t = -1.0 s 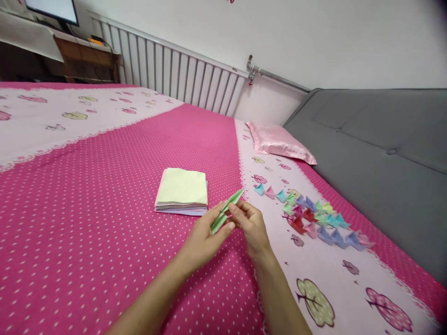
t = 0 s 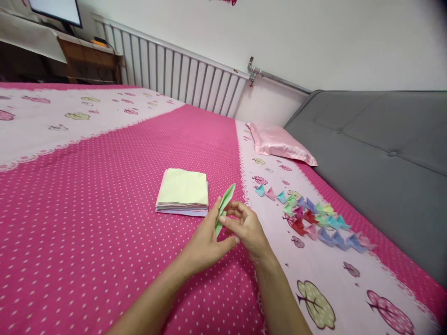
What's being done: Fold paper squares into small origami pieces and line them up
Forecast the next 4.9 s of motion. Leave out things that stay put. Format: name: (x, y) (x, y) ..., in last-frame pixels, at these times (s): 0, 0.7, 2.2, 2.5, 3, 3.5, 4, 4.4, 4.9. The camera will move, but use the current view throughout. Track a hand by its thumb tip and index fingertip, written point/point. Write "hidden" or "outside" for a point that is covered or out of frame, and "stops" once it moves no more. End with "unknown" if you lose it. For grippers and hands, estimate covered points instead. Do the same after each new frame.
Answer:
light green origami paper: (224, 207) (223, 207) (220, 225) (217, 227) (219, 223) (222, 214) (228, 224) (227, 223) (229, 220)
left hand: (239, 235)/(226, 195) (240, 233)/(228, 194) (220, 218)/(220, 199) (220, 219)/(223, 203) (223, 217)/(219, 198) (223, 211)/(225, 209) (233, 220)/(233, 226) (241, 229)/(241, 224) (242, 234)/(241, 224)
right hand: (222, 218)/(224, 206) (223, 217)/(224, 207) (222, 214)/(220, 203) (219, 217)/(217, 203) (226, 219)/(219, 211) (234, 226)/(222, 210) (233, 209)/(230, 210) (236, 204)/(234, 213) (238, 202)/(234, 209)

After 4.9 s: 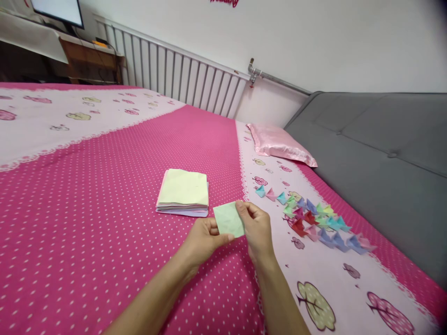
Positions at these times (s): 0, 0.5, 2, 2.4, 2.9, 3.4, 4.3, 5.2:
light green origami paper: (229, 221) (224, 213) (219, 234) (219, 242) outside outside outside outside
left hand: (243, 235)/(241, 225) (223, 209)/(225, 206) (220, 210)/(222, 216) (213, 208)/(209, 207) outside/(160, 304) outside outside outside
right hand: (239, 203)/(234, 210) (237, 205)/(234, 212) (227, 218)/(226, 223) (225, 224)/(227, 226) outside/(223, 313) outside outside unknown

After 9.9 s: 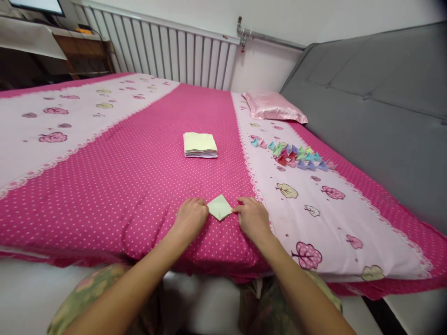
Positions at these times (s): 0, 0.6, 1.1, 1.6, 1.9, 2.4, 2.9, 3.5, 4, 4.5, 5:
left hand: (203, 213)/(205, 215) (199, 212)/(206, 212) (208, 205)/(206, 194) (211, 209)/(217, 209) (218, 209)/(215, 206) (220, 207)/(218, 206) (216, 205)/(213, 204) (217, 210)/(217, 205) (208, 213)/(213, 209) (209, 218)/(213, 209) (210, 217)/(212, 210)
right hand: (238, 209)/(232, 211) (233, 199)/(232, 208) (229, 204)/(228, 205) (225, 212)/(222, 208) (224, 211)/(226, 199) (226, 209)/(224, 202) (223, 212)/(221, 206) (228, 211)/(225, 206) (225, 218)/(218, 210) (229, 222)/(224, 205) (230, 213)/(225, 210)

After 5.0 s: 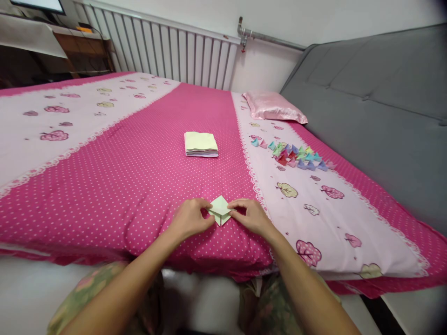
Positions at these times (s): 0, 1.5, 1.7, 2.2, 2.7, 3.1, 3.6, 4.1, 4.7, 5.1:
light green origami paper: (221, 210) (221, 209) (221, 209) (220, 207) (221, 210) (221, 210) (217, 213) (213, 212) (212, 214) (214, 216)
left hand: (211, 215)/(214, 208) (220, 212)/(218, 213) (218, 215)/(217, 216) (209, 212)/(209, 215) (201, 209)/(208, 212) (202, 208)/(210, 210) (222, 208)/(221, 207) (216, 205)/(217, 207) (219, 207)/(220, 212) (221, 211)/(221, 215)
right hand: (231, 212)/(226, 208) (226, 209)/(220, 211) (224, 211)/(219, 213) (233, 209)/(229, 213) (245, 205)/(237, 205) (229, 205)/(231, 198) (227, 207)/(228, 198) (234, 205)/(225, 201) (224, 211)/(221, 211) (223, 210)/(224, 210)

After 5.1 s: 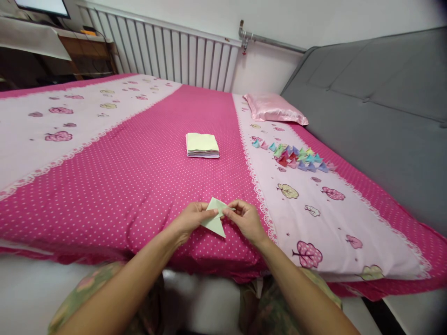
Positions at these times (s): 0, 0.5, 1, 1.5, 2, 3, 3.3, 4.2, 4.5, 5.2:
light green origami paper: (215, 216) (216, 216) (213, 218) (223, 212) (226, 219) (221, 212) (221, 215) (219, 215) (221, 211) (222, 207)
left hand: (222, 211)/(223, 215) (225, 216)/(225, 217) (222, 207)/(220, 216) (224, 203)/(226, 211) (229, 221)/(223, 226) (223, 214)/(224, 210) (222, 213)/(225, 210) (216, 214)/(226, 211) (213, 212)/(222, 209) (219, 211)/(222, 214)
right hand: (224, 210)/(226, 211) (223, 213)/(229, 207) (225, 209)/(228, 206) (224, 211)/(224, 206) (223, 217)/(226, 209) (229, 210)/(227, 213) (228, 212)/(229, 212) (231, 206)/(232, 205) (234, 203)/(234, 204) (230, 207)/(227, 204)

